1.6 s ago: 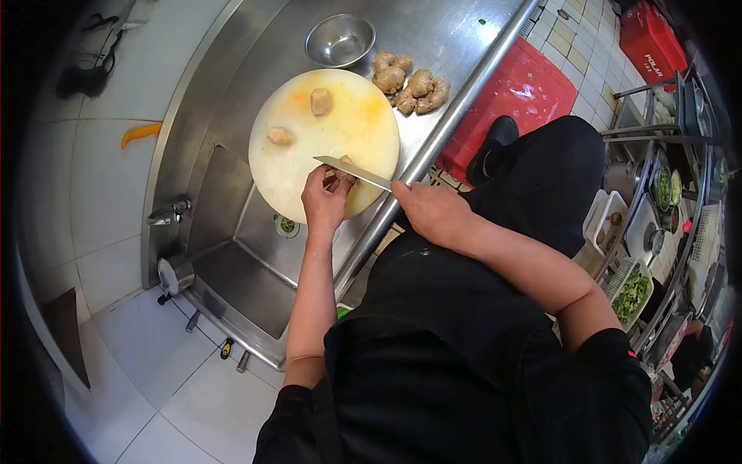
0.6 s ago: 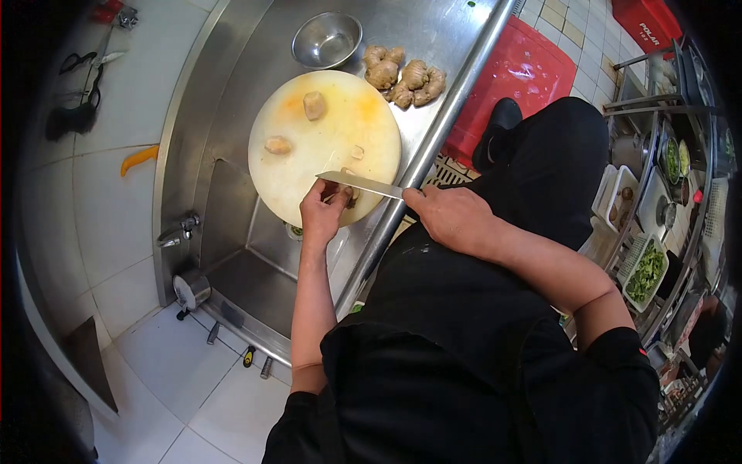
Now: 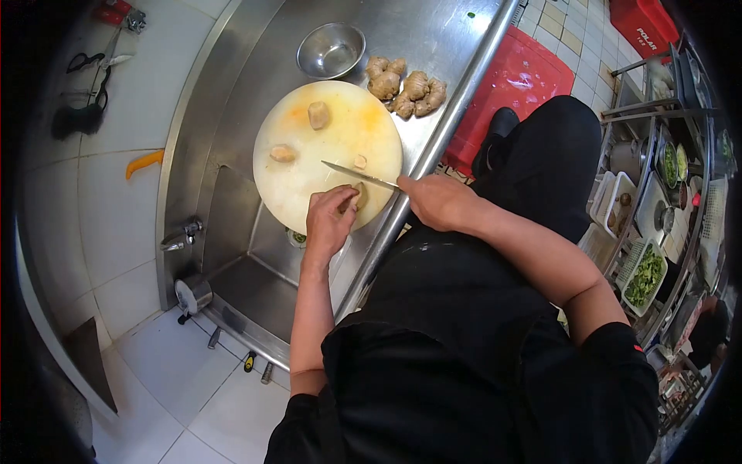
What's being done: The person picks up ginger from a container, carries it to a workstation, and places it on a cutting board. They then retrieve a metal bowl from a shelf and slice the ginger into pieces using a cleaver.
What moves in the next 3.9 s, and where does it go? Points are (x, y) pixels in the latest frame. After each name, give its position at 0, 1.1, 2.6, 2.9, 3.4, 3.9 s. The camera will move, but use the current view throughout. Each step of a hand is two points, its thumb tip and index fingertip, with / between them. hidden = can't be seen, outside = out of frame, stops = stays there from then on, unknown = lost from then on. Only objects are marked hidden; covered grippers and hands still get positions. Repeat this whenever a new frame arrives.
steel cleaver: (364, 176) (370, 198) (359, 209) (349, 195) (373, 201) (363, 202)
oblong ginger chunk: (357, 196) (356, 207) (351, 218) (355, 209) (353, 208) (345, 214)
left hand: (355, 207)/(353, 191) (363, 208)/(348, 200) (361, 215)/(344, 204) (363, 218)/(347, 209) (355, 220)/(341, 202) (341, 210)/(332, 213)
right hand: (421, 201)/(411, 189) (433, 215)/(425, 205) (424, 225)/(412, 214) (410, 212)/(401, 201) (427, 220)/(424, 209) (412, 219)/(410, 209)

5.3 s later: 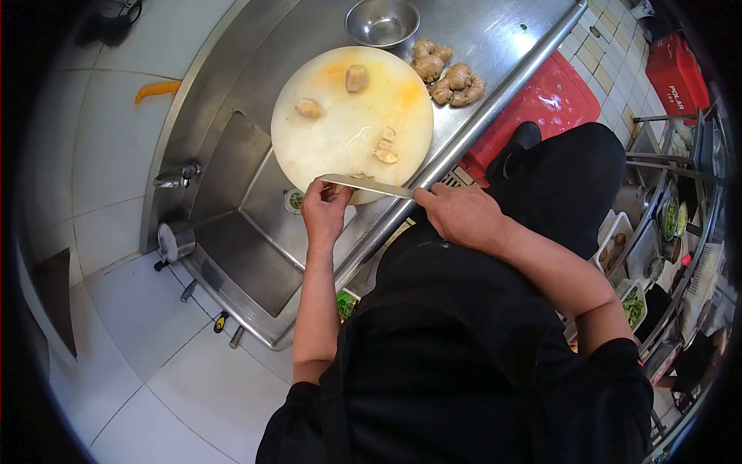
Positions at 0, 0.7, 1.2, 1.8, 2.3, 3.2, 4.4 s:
steel cleaver: (370, 184) (359, 177) (365, 164) (371, 191) (367, 189) (372, 191) (375, 168)
oblong ginger chunk: (341, 190) (343, 185) (357, 185) (350, 194) stops
left hand: (350, 186)/(340, 181) (351, 184)/(342, 180) (354, 194)/(343, 183) (359, 196)/(345, 182) stops
right hand: (434, 212)/(429, 199) (421, 200)/(411, 189) (417, 189)/(410, 179) (434, 214)/(427, 202) (428, 214)/(420, 201) (435, 209)/(426, 197) (426, 197)/(420, 187)

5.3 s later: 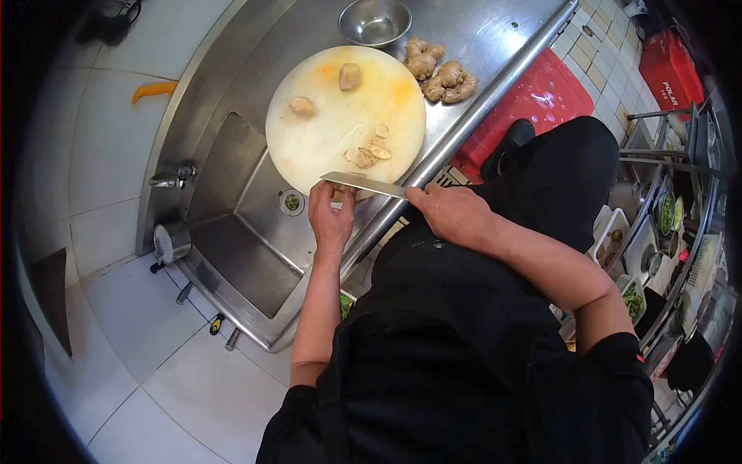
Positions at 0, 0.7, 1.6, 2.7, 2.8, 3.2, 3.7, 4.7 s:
steel cleaver: (368, 184) (368, 168) (355, 176) (376, 173) (376, 174) (374, 183) (374, 183) (379, 167)
oblong ginger chunk: (345, 189) (352, 189) (353, 191) (350, 178) (351, 180) (350, 183) (347, 187) (356, 177)
left hand: (352, 190)/(338, 180) (352, 200)/(342, 184) (351, 202)/(343, 187) (353, 188)/(337, 180) (356, 190)/(340, 174) (358, 186)/(343, 175) (356, 186)/(337, 175) (363, 186)/(351, 172)
right hand: (433, 210)/(419, 196) (429, 198)/(419, 184) (409, 189)/(400, 180) (432, 200)/(430, 192) (433, 202)/(431, 193) (438, 210)/(430, 195) (439, 204)/(426, 191) (441, 194)/(434, 185)

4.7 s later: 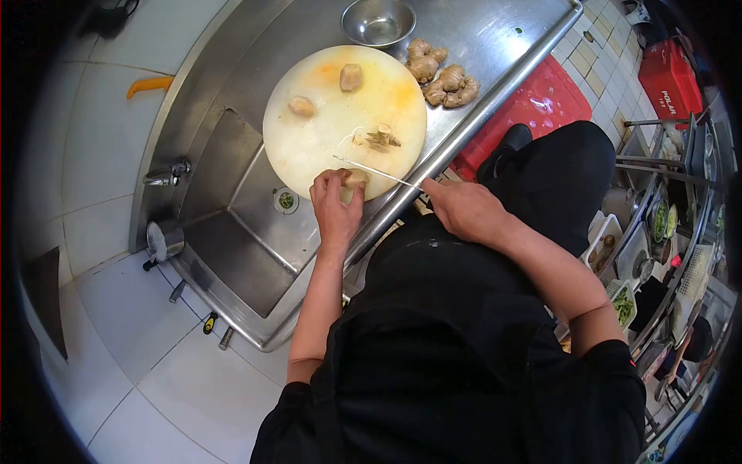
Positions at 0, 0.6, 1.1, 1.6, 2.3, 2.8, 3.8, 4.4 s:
steel cleaver: (378, 172) (378, 175) (381, 168) (379, 182) (376, 180) (378, 171) (364, 183) (378, 188)
right hand: (440, 200)/(433, 190) (437, 203)/(429, 192) (426, 194)/(421, 182) (441, 212)/(435, 198) (435, 210)/(428, 198) (421, 197)/(417, 188) (424, 207)/(417, 194) (443, 215)/(436, 204)

